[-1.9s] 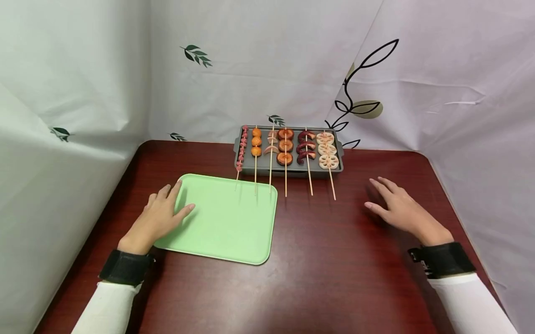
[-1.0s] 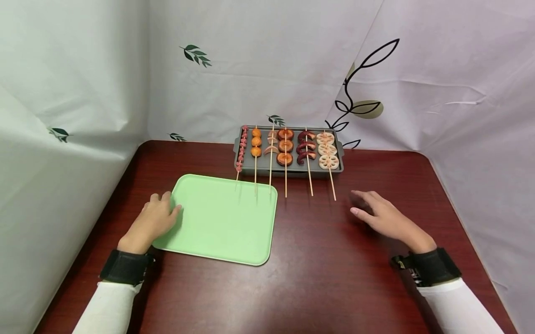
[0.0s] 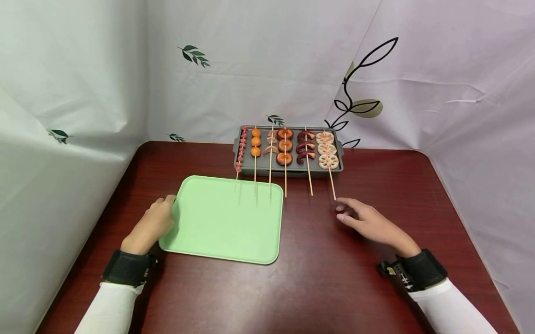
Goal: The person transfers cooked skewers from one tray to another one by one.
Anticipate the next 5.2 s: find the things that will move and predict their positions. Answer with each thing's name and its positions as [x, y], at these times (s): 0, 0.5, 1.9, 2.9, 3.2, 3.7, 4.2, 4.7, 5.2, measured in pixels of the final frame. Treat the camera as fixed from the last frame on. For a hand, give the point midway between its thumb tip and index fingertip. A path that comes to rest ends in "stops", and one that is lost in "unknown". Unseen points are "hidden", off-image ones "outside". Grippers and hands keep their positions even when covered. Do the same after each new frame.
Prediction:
light green plastic tray: [224, 219] [229, 219] [248, 221] [262, 221] [266, 222] [276, 222] [283, 221] stops
left hand: [169, 208] [174, 209] [193, 209] [207, 212] [212, 214] [222, 214] [230, 214] stops
right hand: [340, 209] [329, 211] [311, 218] [321, 218] [325, 217] [332, 215] [339, 215] stops

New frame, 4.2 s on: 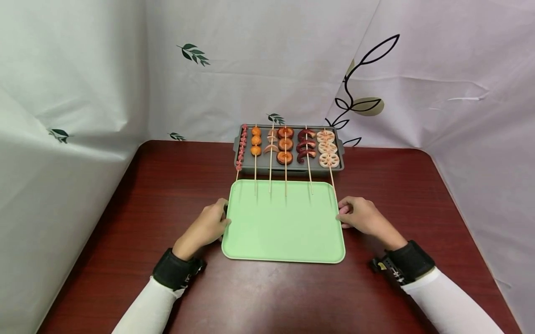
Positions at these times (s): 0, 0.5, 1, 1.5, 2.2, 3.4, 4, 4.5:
skewer of small red meat pieces: [242, 150] [242, 150] [242, 150] [242, 150] [242, 150] [242, 151] [237, 154] [237, 163]
left hand: [230, 213] [231, 213] [230, 213] [228, 197] [233, 181] [236, 180] [235, 190] [234, 206]

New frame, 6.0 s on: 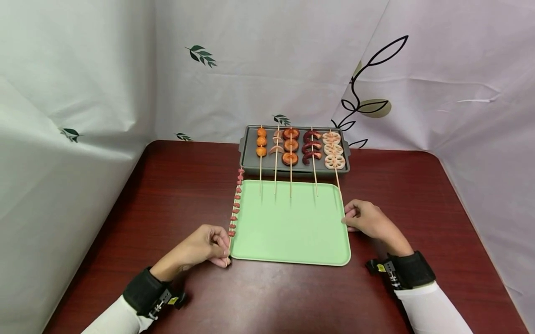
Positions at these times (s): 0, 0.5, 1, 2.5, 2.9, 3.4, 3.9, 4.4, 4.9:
skewer of small red meat pieces: [237, 205] [240, 214] stops
left hand: [228, 256] [230, 262] [231, 263] [232, 210] [238, 187] [254, 177] [261, 177] stops

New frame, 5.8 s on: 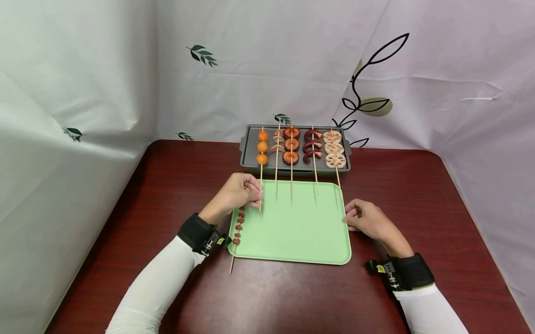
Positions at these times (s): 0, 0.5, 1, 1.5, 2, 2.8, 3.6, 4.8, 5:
skewer of three orange balls: [262, 159] [260, 169] [258, 182] [257, 194] [256, 206] [255, 214] [256, 217] [252, 215] [252, 215]
left hand: [262, 194] [259, 206] [255, 221] [251, 236] [249, 249] [249, 256] [250, 255] [247, 250] [248, 244]

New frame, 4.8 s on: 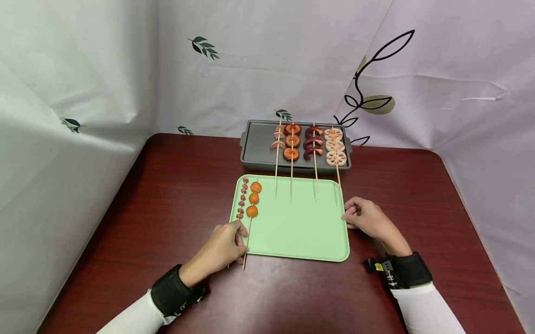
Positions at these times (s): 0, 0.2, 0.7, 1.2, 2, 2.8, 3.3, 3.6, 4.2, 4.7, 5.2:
skewer of pale pink shrimp: [278, 145] [278, 145] [278, 145] [278, 145] [278, 145] [277, 144] [277, 143] [277, 141] [274, 146] [272, 156] [271, 168]
left hand: [246, 246] [247, 240] [243, 208] [246, 180] [271, 174] [278, 174] [278, 175] [278, 175] [275, 186] [272, 200] [272, 214]

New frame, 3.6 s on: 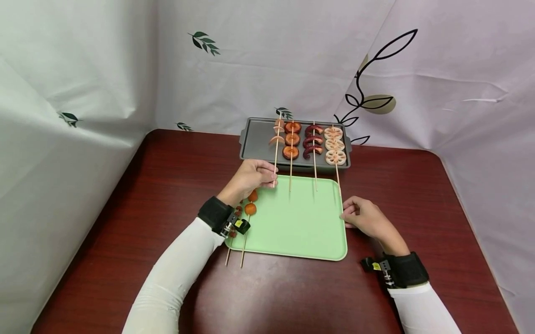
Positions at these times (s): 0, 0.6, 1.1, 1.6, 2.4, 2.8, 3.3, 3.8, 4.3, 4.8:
skewer of pale pink shrimp: [277, 139] [274, 144] [271, 154] [271, 166] [269, 192] [269, 200] [267, 205] stops
left hand: [277, 174] [274, 184] [271, 198] [271, 212] [263, 242] [261, 249] [261, 251] [263, 249] [262, 248] [262, 243]

